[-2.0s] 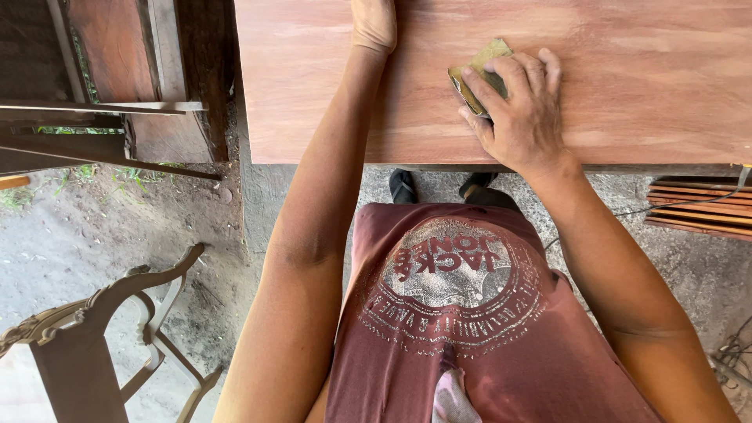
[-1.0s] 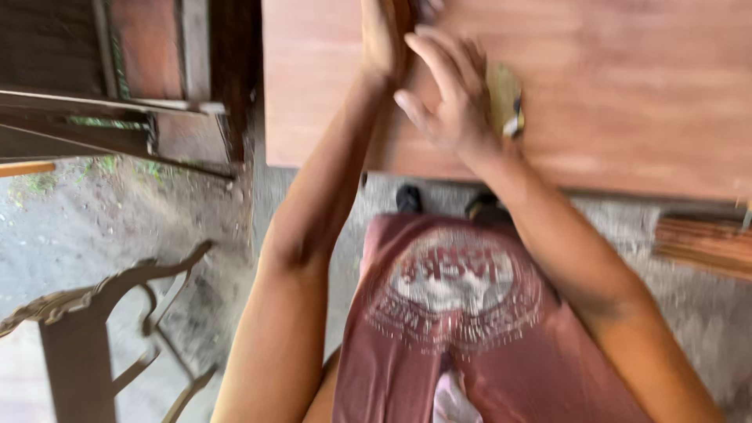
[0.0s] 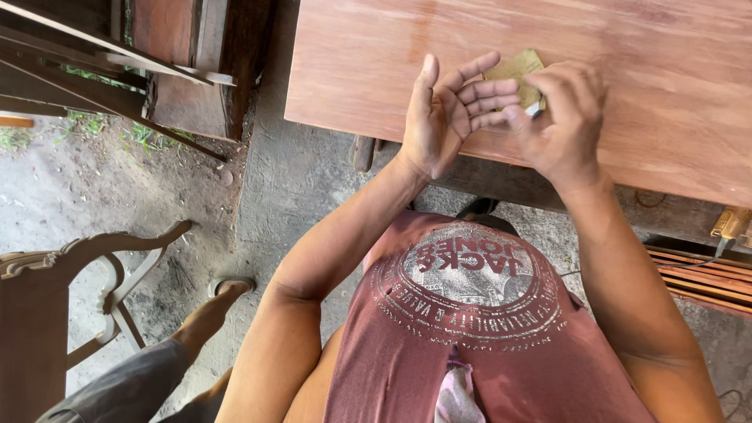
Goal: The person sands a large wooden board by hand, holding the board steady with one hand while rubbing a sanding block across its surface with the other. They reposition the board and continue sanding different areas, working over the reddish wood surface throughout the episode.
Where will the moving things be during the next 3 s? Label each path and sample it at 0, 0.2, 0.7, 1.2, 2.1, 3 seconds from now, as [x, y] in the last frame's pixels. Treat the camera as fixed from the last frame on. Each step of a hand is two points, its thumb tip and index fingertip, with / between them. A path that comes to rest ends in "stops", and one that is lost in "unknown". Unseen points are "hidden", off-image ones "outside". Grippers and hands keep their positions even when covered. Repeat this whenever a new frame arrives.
yellow sandpaper block: [518, 80] [510, 86] [516, 128] [611, 161] outside [672, 165]
left hand: [425, 61]/[495, 58] [448, 81]/[477, 77] [435, 61]/[417, 53] [427, 65]/[399, 35] [428, 76]/[425, 52] [529, 162]/[573, 105]
right hand: [503, 108]/[529, 80] [482, 131]/[509, 80] [481, 144]/[481, 129] [582, 171]/[570, 150] [727, 197]/[725, 180] [655, 164]/[660, 140]

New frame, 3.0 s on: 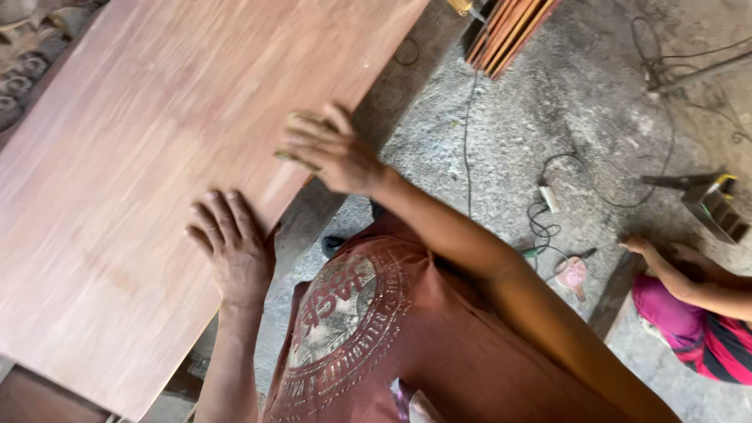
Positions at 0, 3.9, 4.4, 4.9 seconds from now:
large reddish wooden board: [176, 153] [223, 211] [221, 199] [219, 187]
yellow sandpaper block: [303, 141] [372, 111] [352, 163] [381, 126]
left hand: [272, 226]/[229, 192] [181, 163]/[114, 153] unknown
right hand: [307, 140]/[283, 139] [372, 107]/[362, 84] [348, 183]/[327, 168] [396, 115]/[391, 102]

